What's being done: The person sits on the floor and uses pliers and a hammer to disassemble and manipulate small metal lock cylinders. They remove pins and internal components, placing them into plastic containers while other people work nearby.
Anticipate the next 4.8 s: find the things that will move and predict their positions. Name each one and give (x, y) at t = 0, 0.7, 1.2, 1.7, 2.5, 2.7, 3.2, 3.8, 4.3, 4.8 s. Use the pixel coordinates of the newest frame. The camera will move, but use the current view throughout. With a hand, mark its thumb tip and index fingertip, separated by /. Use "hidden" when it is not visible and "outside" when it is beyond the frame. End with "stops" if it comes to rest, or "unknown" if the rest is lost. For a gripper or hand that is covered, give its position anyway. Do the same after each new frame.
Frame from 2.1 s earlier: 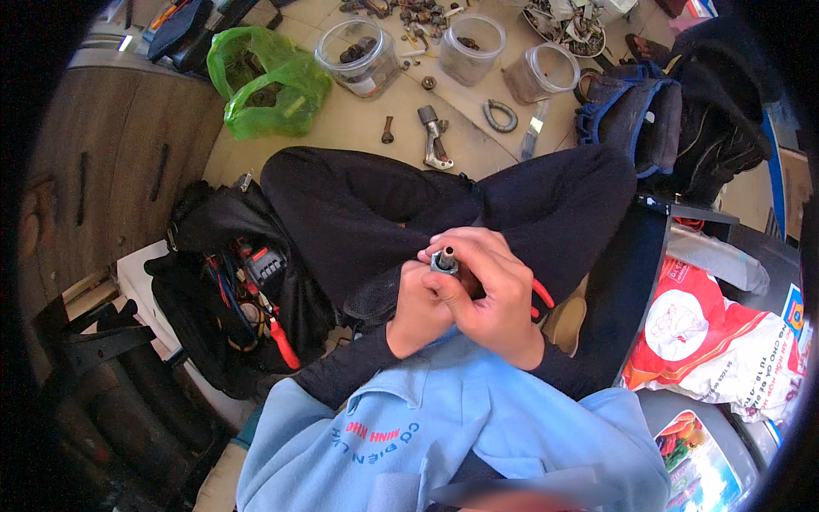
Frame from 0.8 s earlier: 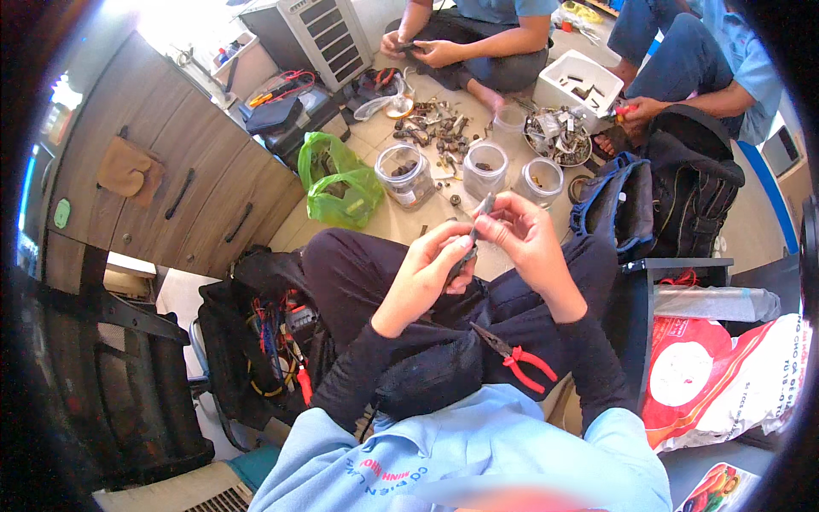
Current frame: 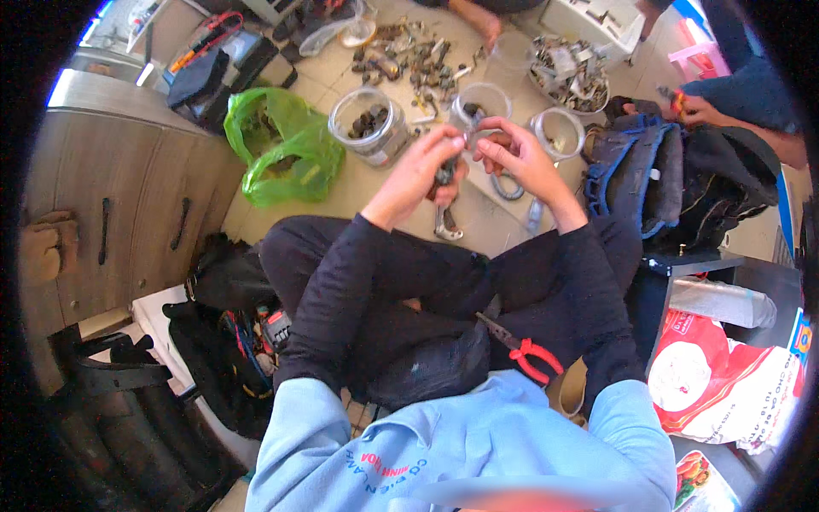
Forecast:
short copper pipe with hex nut: (458, 152) (437, 143) (427, 136) (429, 164) (438, 147) (436, 138) (431, 136) (429, 137) (432, 145) (475, 185)
silver tube cutter with gray knob: (444, 218) (441, 206) (430, 208) (469, 159) (466, 170) (466, 161) (462, 160) (462, 160) (455, 177) (464, 216)
left hand: (454, 139)/(463, 145) (436, 144)/(446, 145) (427, 140)/(432, 137) (424, 157)/(427, 136) (437, 146)/(442, 144) (430, 139)/(439, 140) (426, 137)/(434, 136) (424, 137)/(432, 137) (434, 147)/(434, 142) (479, 184)/(460, 174)
right hand: (477, 153)/(468, 141) (454, 217)/(446, 204) (439, 207)/(434, 195) (480, 172)/(487, 173) (491, 165)/(473, 166) (484, 168)/(485, 155) (477, 171)/(481, 159) (468, 176)/(482, 159) (474, 168)/(467, 168) (466, 181)/(447, 183)

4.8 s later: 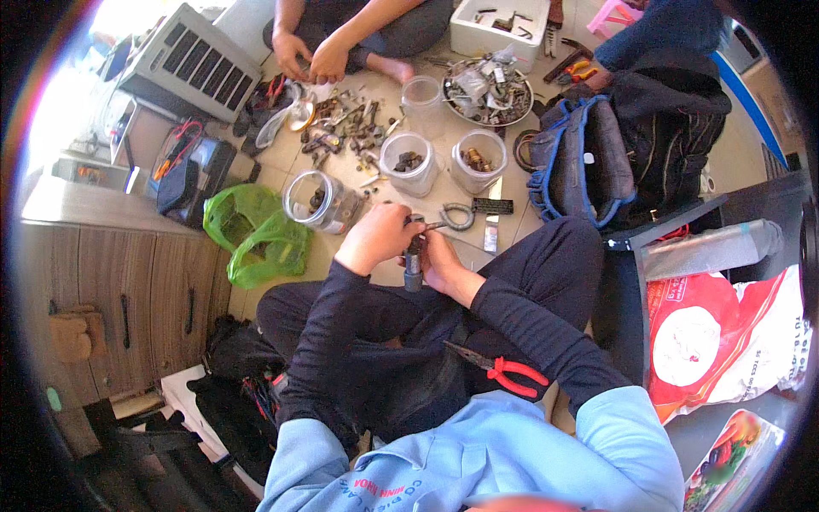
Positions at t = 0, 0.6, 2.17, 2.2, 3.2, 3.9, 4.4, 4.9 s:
short copper pipe with hex nut: (420, 228) (366, 235) (384, 215) (384, 214) (387, 222) (389, 217) stops
silver tube cutter with gray knob: (413, 259) (395, 253) (411, 227) stops
left hand: (421, 226)/(406, 222) (358, 230)/(375, 220) (379, 228)/(381, 211) (381, 228)/(379, 210) (386, 228)/(393, 211) (389, 222)/(392, 207) (391, 223)/(385, 207) (389, 222)/(384, 208)
right hand: (418, 225)/(402, 231) (461, 217)/(445, 205) (427, 231)/(421, 250) (426, 233)/(420, 250) (427, 249)/(423, 251) (426, 251)/(427, 227) (430, 242)/(430, 220) (434, 254)/(430, 230)

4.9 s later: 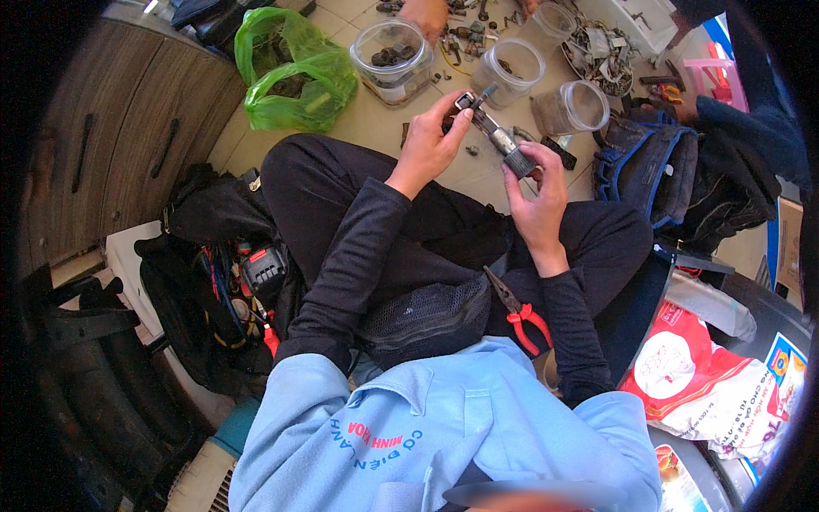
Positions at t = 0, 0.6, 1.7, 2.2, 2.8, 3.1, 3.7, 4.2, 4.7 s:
short copper pipe with hex nut: (470, 109) (491, 174) (489, 230) (488, 230) (498, 229) (493, 228) (491, 236) stops
silver tube cutter with gray knob: (498, 136) (521, 195) (509, 249) (511, 249) (516, 254) (507, 253) (511, 253) (513, 257) (511, 262)
left hand: (469, 116)/(465, 100) (492, 181)/(494, 163) (484, 232)/(482, 222) (483, 234)/(493, 217) (492, 240)/(492, 234) (486, 235)/(483, 225) (487, 240)/(481, 230) stops
right hand: (507, 171)/(522, 146) (548, 229)/(543, 212) (533, 286)/(537, 260) (531, 289)/(522, 256) (531, 291)/(532, 261) (522, 291)/(523, 266) (521, 290)/(540, 259) (525, 291)/(540, 266) (517, 294)/(535, 284)

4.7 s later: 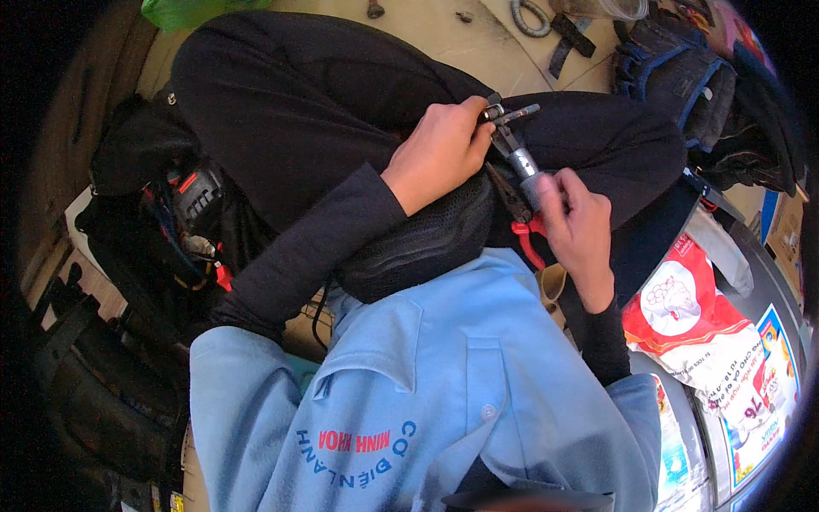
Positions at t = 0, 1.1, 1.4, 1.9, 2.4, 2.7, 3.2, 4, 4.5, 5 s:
short copper pipe with hex nut: (496, 122) (503, 120) (509, 140) (515, 178) (557, 255) (592, 208) (650, 163) (659, 185) (653, 200) (646, 203)
silver tube cutter with gray knob: (518, 156) (523, 158) (541, 176) (555, 221) (598, 209) (649, 176) (708, 172) (705, 196) (679, 220) (670, 230)
red-handled needle-nose pliers: (526, 224) (526, 224) (526, 224) (526, 224) (526, 224) (526, 224) (525, 218) (518, 248) (527, 240) (533, 224)
left hand: (491, 129)/(486, 110) (495, 129)/(487, 104) (497, 153)/(492, 129) (482, 202)/(470, 183) (501, 256)/(514, 231) (522, 187)/(570, 176) (561, 220)/(532, 229) (479, 304)/(491, 225) (487, 301)/(510, 210) (492, 290)/(517, 192)
right hand: (526, 197)/(548, 187) (523, 186)/(547, 165) (539, 199)/(567, 173) (561, 230)/(588, 218) (617, 135)/(619, 117) (695, 111)/(692, 121) (758, 138)/(753, 143) (734, 168)/(738, 156) (701, 185)/(717, 183) (698, 201)/(714, 216)

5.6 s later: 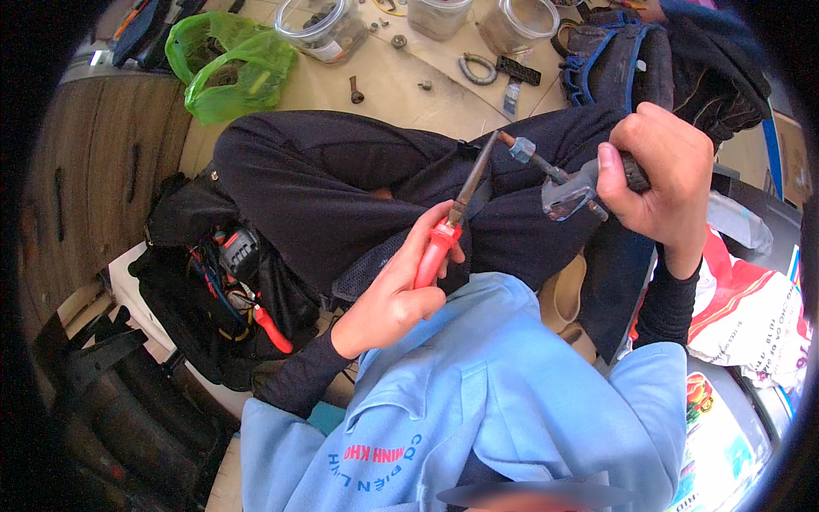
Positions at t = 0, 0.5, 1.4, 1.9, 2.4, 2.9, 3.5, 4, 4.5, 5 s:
short copper pipe with hex nut: (550, 170) (543, 181) (552, 185) (546, 185) (542, 179) (499, 116) (496, 120) (504, 135) (520, 148) (506, 132)
silver tube cutter with gray knob: (589, 183) (580, 197) (584, 206) (603, 208) (567, 185) (505, 136) (506, 138) (516, 150) (534, 154) (520, 147)
red-handled needle-nose pliers: (449, 229) (451, 222) (456, 231) (442, 236) (436, 215) (408, 196) (417, 198) (428, 191) (442, 192) (430, 192)
left hand: (435, 309)/(448, 207) (441, 299)/(451, 203) (446, 285)/(458, 247) (425, 284)/(444, 246) (433, 272)/(455, 210) (421, 266)/(440, 213) (421, 271)/(450, 202) (428, 266)/(460, 197) (438, 253)/(473, 197) (433, 256)/(459, 207)
right hand: (608, 149)/(621, 143) (600, 168)/(618, 166) (599, 180)/(621, 181) (630, 183)/(645, 178) (544, 99)/(528, 122) (522, 133)/(488, 154) (525, 145)/(495, 175) (534, 151)/(505, 168) (546, 156)/(531, 161) (540, 147)/(511, 172)

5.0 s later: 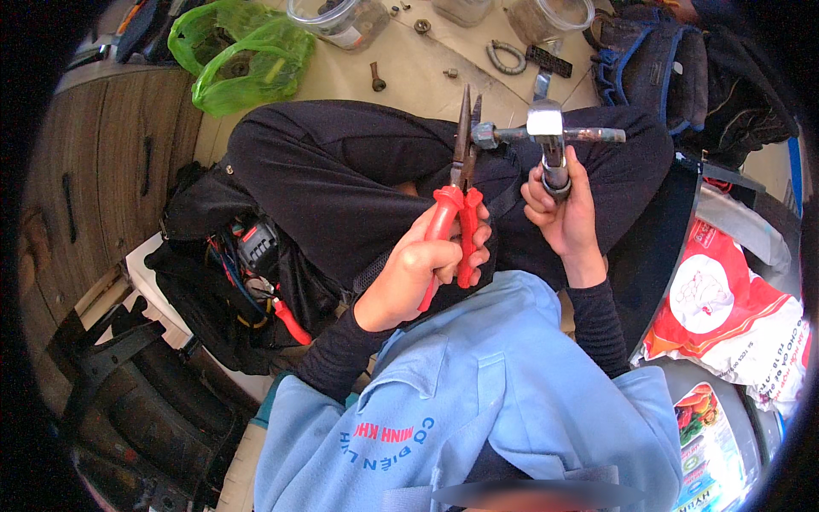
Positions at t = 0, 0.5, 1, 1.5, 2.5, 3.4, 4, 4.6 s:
short copper pipe with hex nut: (539, 134) (528, 151) (523, 120) (478, 74) (535, 175) (456, 18) (455, 68) (414, 34)
silver tube cutter with gray knob: (552, 148) (541, 156) (534, 135) (512, 124) (581, 113) (499, 69) (495, 62) (459, 82)
red-handled needle-nose pliers: (457, 195) (448, 191) (439, 187) (407, 163) (415, 212) (383, 110) (377, 135) (343, 119)
left hand: (458, 265)/(486, 213) (452, 264)/(478, 209) (460, 256)/(467, 191) (421, 191)/(400, 134) (417, 248)/(424, 175) (406, 147)/(385, 94) (399, 181)/(359, 97) (359, 139)/(322, 87)
right hand: (572, 150)/(540, 175) (563, 180)/(535, 163) (531, 175)/(530, 144) (553, 139)/(507, 156) outside/(535, 26) (499, 138)/(530, 106) (426, 63)/(440, 104) (498, 98)/(493, 173)

